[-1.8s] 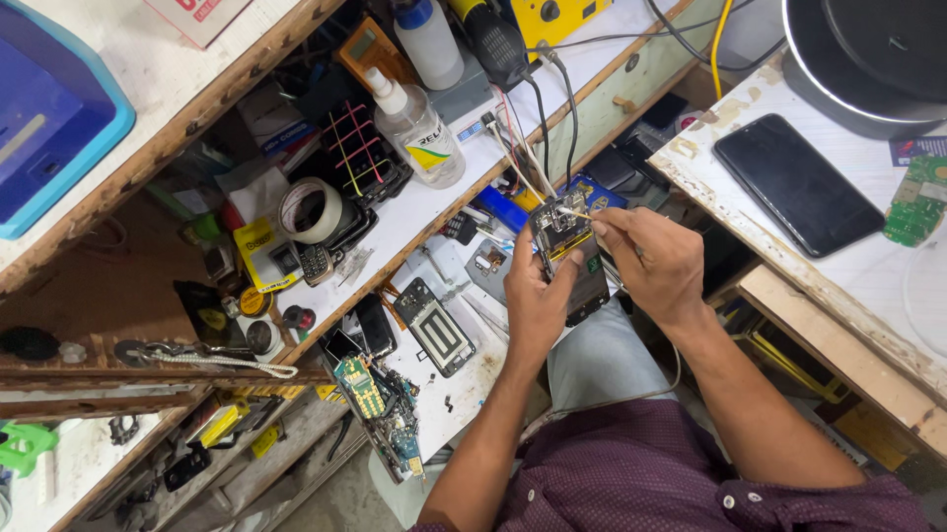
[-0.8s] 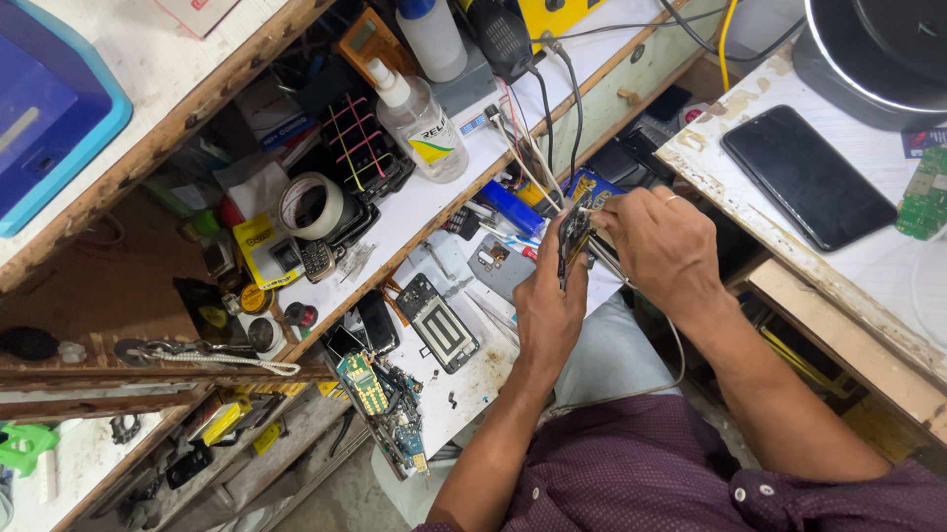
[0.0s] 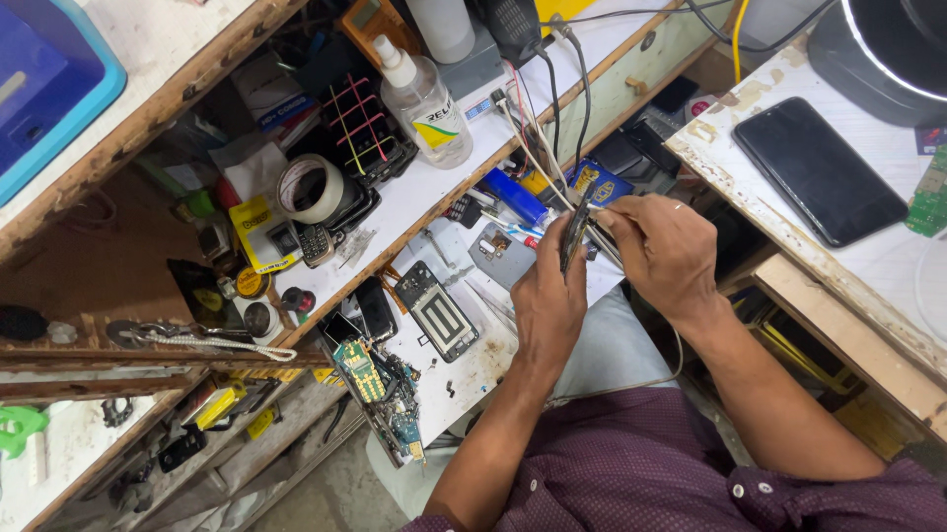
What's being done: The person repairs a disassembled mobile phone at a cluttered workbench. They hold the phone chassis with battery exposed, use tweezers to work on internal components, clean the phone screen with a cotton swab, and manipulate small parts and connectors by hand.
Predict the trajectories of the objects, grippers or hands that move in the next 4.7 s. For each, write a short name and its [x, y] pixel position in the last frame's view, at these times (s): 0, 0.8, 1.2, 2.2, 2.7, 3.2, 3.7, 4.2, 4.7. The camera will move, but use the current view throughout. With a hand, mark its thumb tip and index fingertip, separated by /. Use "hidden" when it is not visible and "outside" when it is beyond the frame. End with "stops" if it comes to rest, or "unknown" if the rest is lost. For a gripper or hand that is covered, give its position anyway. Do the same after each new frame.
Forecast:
opened smartphone with exposed battery: [574, 236] [583, 222] [603, 205] [622, 199] [622, 205] [617, 209] [623, 199] [663, 173] [682, 187]
cotton swab: [595, 210] [636, 238] [671, 208] [717, 168] [706, 166] [702, 168] [706, 172] [736, 174] [762, 157]
left hand: [582, 249]/[562, 214] [583, 180]/[631, 175] [614, 170]/[660, 162] [640, 167]/[679, 168] [642, 179]/[668, 196] [633, 189]/[658, 205] [621, 167]/[650, 168] [668, 179]/[655, 124] [684, 195]/[688, 154]
right hand: [606, 213]/[616, 210] [642, 235]/[643, 230] [668, 206]/[675, 200] [707, 161]/[709, 150] [702, 161]/[700, 151] [698, 164]/[697, 154] [708, 167]/[707, 158] [747, 176]/[742, 166] [769, 163]/[774, 153]

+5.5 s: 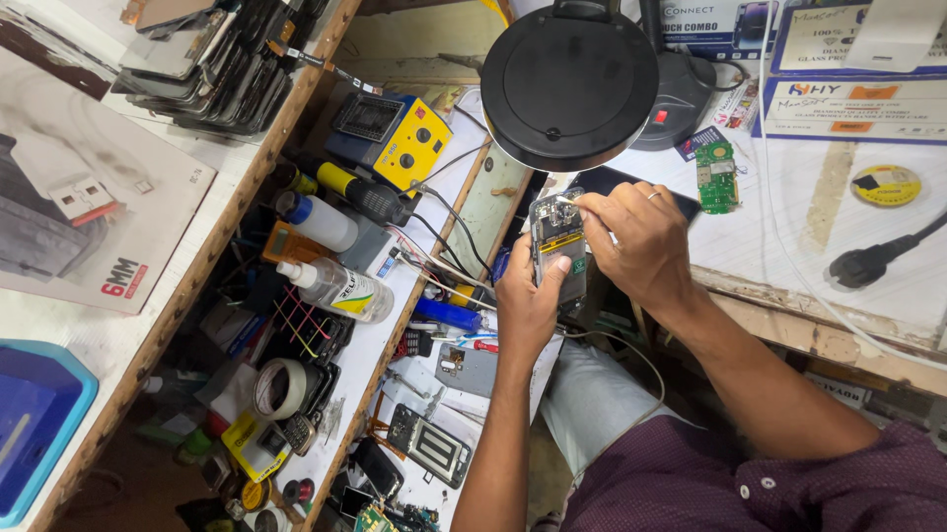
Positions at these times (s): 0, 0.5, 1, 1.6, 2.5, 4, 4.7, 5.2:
opened smartphone with exposed battery: [561, 253] [559, 245] [567, 245] [565, 248] [566, 258] [543, 264] stops
cotton swab: [580, 207] [573, 202] [576, 203] [579, 204] [592, 211] [572, 227] [561, 218] [561, 220]
left hand: [566, 259]/[551, 232] [564, 255]/[546, 223] [571, 256]/[554, 222] [569, 260]/[552, 225] [569, 267]/[549, 233] [546, 271]/[519, 238] [554, 275]/[529, 237] [557, 280]/[530, 240]
right hand: [585, 211]/[581, 202] [578, 209]/[587, 210] [584, 196]/[602, 208] [578, 207]/[589, 203] [583, 207]/[594, 205] [568, 225]/[568, 216] [566, 217]/[574, 216] [561, 221]/[581, 225]

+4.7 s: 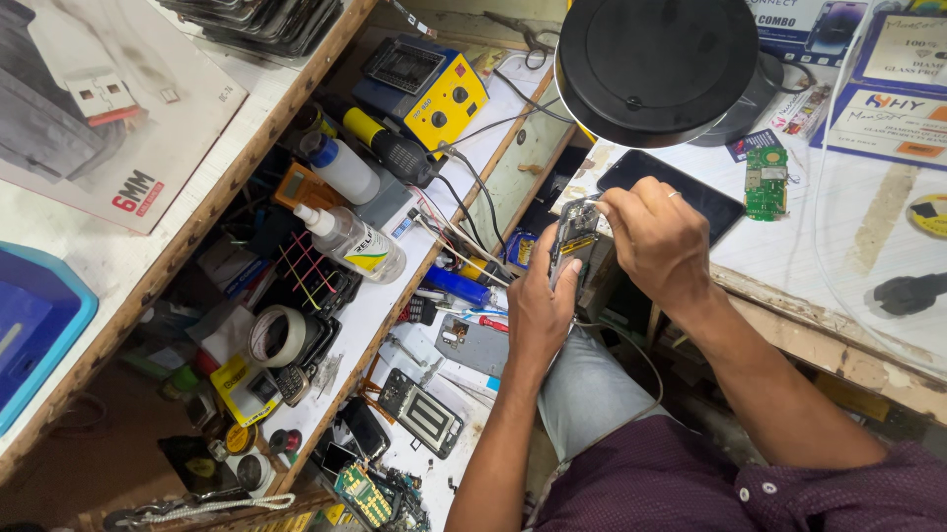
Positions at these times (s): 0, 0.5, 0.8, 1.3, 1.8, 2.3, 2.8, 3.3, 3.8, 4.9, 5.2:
opened smartphone with exposed battery: [573, 251] [575, 251] [573, 250] [566, 261] [528, 273] [497, 304] [469, 342] [463, 366] [455, 397] [445, 423] [456, 421]
cotton swab: [596, 204] [592, 206] [584, 212] [584, 222] [575, 252] [471, 310] [450, 351] [426, 376] [386, 400] [383, 382] [384, 378]
left hand: [576, 262]/[556, 220] [579, 267]/[558, 223] [577, 265]/[555, 222] [569, 271]/[545, 231] [531, 276]/[508, 244] [496, 307]/[470, 279] [470, 344]/[439, 322] [463, 370]/[434, 349] [456, 401]/[426, 385] [445, 425]/[418, 411] [456, 423]/[428, 408]
right hand: [601, 203]/[610, 203] [596, 206]/[616, 214] [599, 209]/[612, 214] [593, 211]/[601, 210] [624, 223]/[621, 217] [583, 275]/[566, 268] [562, 303]/[554, 293] [550, 308]/[539, 305] [523, 335]/[510, 334] [513, 320]/[501, 316] [510, 316]/[499, 313]

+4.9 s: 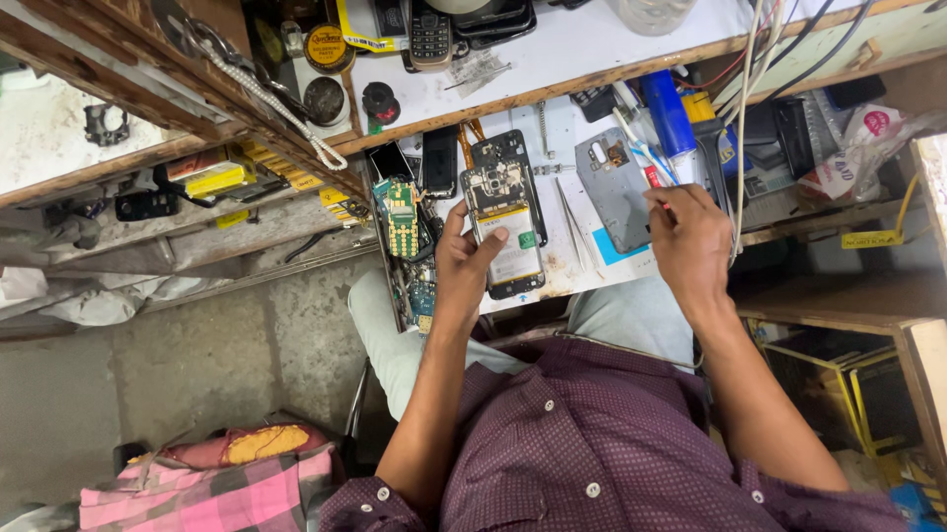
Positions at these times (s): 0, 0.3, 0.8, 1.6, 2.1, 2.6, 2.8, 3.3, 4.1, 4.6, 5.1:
opened smartphone with exposed battery: [503, 231] [512, 237] [536, 244] [550, 252] [550, 251] [550, 250] [550, 248] [550, 250] [547, 266] [490, 269] [489, 271]
cotton swab: [656, 189] [636, 179] [613, 177] stops
left hand: [504, 233]/[485, 197] [513, 240]/[493, 203] [537, 247]/[524, 208] [552, 254]/[541, 213] [554, 253]/[541, 211] [551, 253]/[537, 209] [552, 251]/[537, 207] [550, 255]/[538, 212] [546, 272]/[540, 242] [492, 269]/[472, 231] [490, 272]/[470, 235]
right hand: [655, 205]/[652, 191] [651, 198]/[647, 186] [596, 213]/[597, 179] [584, 207]/[573, 183] [583, 225]/[572, 179] [581, 233]/[572, 178] [569, 233]/[570, 174] [576, 210]/[569, 177] [551, 211]/[540, 204] [670, 163]/[678, 160] [645, 197]/[651, 193]

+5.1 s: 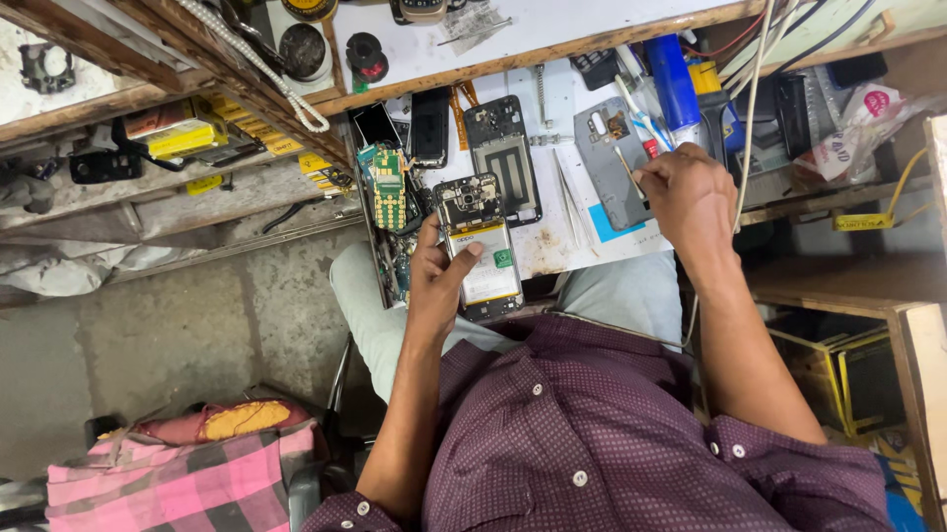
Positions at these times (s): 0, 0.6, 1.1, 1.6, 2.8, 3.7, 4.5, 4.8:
opened smartphone with exposed battery: [479, 247] [484, 249] [489, 250] [513, 261] [533, 267] [535, 268] [533, 263] [525, 239]
cotton swab: [629, 173] [629, 169] [635, 156] [637, 160] [572, 207] [570, 207] [597, 182] [596, 190]
left hand: [480, 248]/[460, 208] [486, 250]/[466, 207] [489, 251]/[469, 209] [514, 258]/[498, 217] [536, 269]/[521, 212] [536, 270]/[524, 214] [534, 262]/[518, 207] [521, 236]/[514, 182]
right hand: [643, 174]/[648, 169] [631, 170]/[641, 171] [639, 167]/[646, 167] [630, 167]/[634, 162] [556, 212]/[567, 207] [557, 211]/[564, 204] [582, 195]/[581, 187] [590, 203]/[574, 192]

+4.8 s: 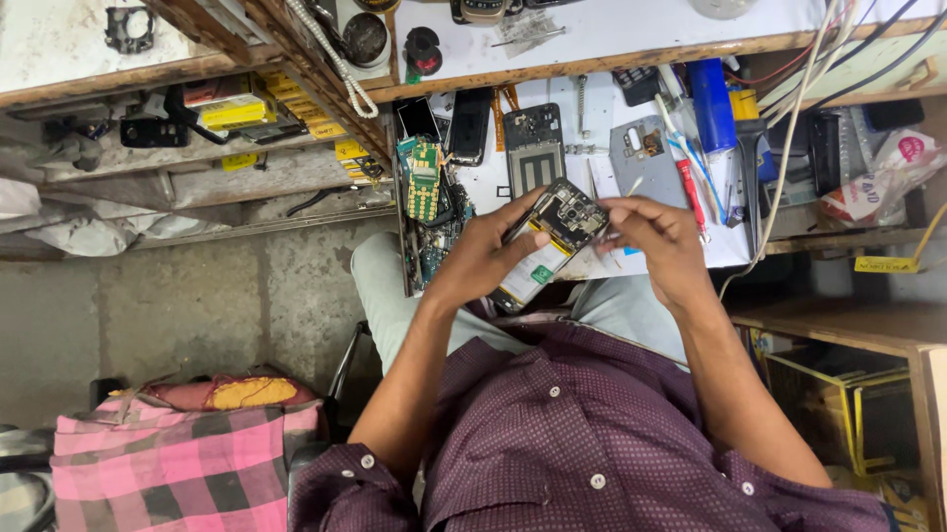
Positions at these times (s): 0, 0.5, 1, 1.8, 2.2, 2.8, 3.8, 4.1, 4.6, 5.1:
opened smartphone with exposed battery: [547, 245] [549, 238] [559, 220] [563, 253] [569, 257] stops
cotton swab: [623, 204] [623, 204] [623, 202] [656, 186] [631, 205] stops
left hand: [546, 241]/[544, 188] [557, 235]/[564, 176] [570, 218]/[569, 199] [569, 246]/[553, 210] [579, 251]/[561, 217] [583, 252]/[568, 214] [582, 254]/[568, 214] [582, 253]/[570, 218] stops
right hand: [616, 217]/[601, 204] [607, 227]/[596, 216] [606, 223]/[594, 213] [627, 198]/[641, 180] [614, 209]/[631, 201] [611, 211]/[627, 203] [613, 207]/[629, 199] [613, 215]/[630, 208] [608, 217]/[623, 211] [609, 216]/[623, 211]

